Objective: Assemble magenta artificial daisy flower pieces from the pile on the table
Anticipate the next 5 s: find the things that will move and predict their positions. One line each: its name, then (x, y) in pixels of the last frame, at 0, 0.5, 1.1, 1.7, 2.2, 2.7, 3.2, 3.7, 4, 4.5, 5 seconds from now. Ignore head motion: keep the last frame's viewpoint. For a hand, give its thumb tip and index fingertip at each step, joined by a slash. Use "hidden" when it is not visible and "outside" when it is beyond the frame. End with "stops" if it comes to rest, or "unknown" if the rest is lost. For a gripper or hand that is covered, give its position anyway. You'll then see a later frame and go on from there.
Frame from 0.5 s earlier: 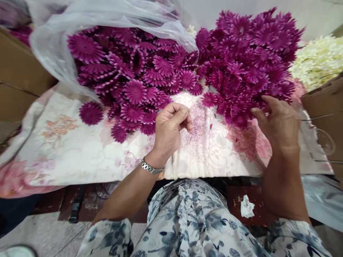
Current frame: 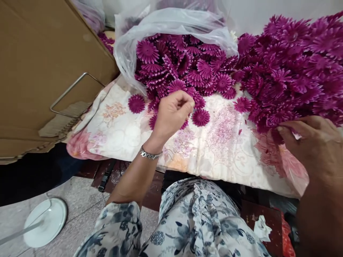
magenta daisy flower piece: (201, 117) (205, 116) (203, 114) (223, 127) (258, 124) (249, 136) (228, 141) (216, 145) (211, 144) (213, 132) (224, 133)
left hand: (196, 104)/(195, 108) (199, 121)/(202, 118) (204, 118)/(205, 110) (219, 127)/(219, 120) (215, 121)/(215, 126) (208, 125)/(213, 127) (208, 126)/(212, 129) (205, 125)/(209, 128) (205, 125)/(209, 127) (206, 126)/(210, 128) (207, 127)/(212, 130)
right hand: (276, 130)/(278, 128) (258, 133)/(257, 133) (258, 134)/(257, 133) (238, 134)/(237, 118) (267, 122)/(267, 123) (255, 139)/(255, 138) (233, 134)/(233, 136) (223, 135)/(224, 138) (217, 135)/(218, 137) (220, 127)/(222, 130) (231, 132)/(232, 134)

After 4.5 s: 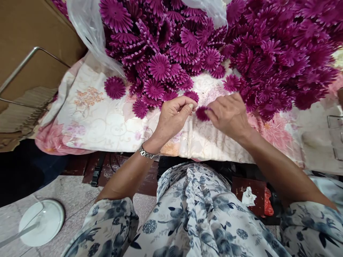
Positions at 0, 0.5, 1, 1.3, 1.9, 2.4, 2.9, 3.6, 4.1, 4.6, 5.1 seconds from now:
magenta daisy flower piece: (203, 114) (213, 114) (220, 124) (213, 133) (211, 113) (192, 125) (202, 108) (209, 109) (218, 113) (219, 103) (214, 108)
left hand: (193, 106)/(198, 108) (195, 107)/(200, 110) (196, 108)/(201, 110) (197, 106)/(201, 109) (195, 103)/(198, 107) (188, 97)/(192, 101) (192, 101)/(196, 104) (196, 103)/(201, 106) stops
right hand: (209, 107)/(211, 111) (220, 112)/(221, 114) (228, 117)/(230, 120) (220, 120)/(223, 123) (214, 112)/(216, 117) (200, 113)/(201, 117) (210, 104)/(212, 109) (217, 103)/(217, 108) (225, 106)/(227, 110) (226, 99)/(227, 103) (223, 107)/(223, 109)

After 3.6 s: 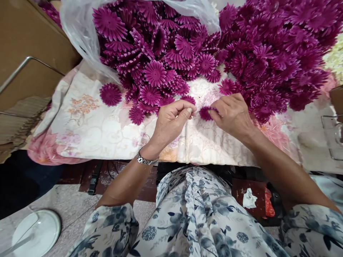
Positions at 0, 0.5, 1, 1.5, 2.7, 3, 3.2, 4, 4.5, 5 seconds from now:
magenta daisy flower piece: (206, 114) (215, 117) (215, 107) (211, 112) (208, 104) (232, 103) (233, 109) (231, 116) (230, 118) (233, 116)
left hand: (193, 109)/(197, 112) (192, 110)/(197, 113) (191, 111)/(196, 113) (193, 110)/(197, 113) (187, 107)/(192, 109) (190, 108)/(194, 110) (194, 109)/(197, 111) (191, 126)/(186, 130) (173, 127)/(171, 126) (166, 123)/(169, 126)
right hand: (213, 107)/(214, 112) (221, 110)/(224, 113) (222, 104)/(223, 107) (219, 112)/(220, 114) (215, 99)/(215, 102) (241, 98)/(242, 101) (242, 105)/(244, 108) (239, 113)/(239, 116) (238, 114)/(241, 116) (244, 111)/(242, 114)

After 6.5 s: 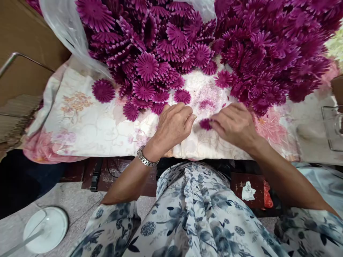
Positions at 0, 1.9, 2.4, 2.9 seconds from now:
magenta daisy flower piece: (206, 124) (229, 114) (233, 115) (227, 116)
left hand: (192, 115)/(190, 120) (229, 95)/(243, 107) (232, 99)/(248, 108) (221, 100)/(245, 108)
right hand: (214, 118)/(216, 122) (322, 138)/(336, 128) unknown

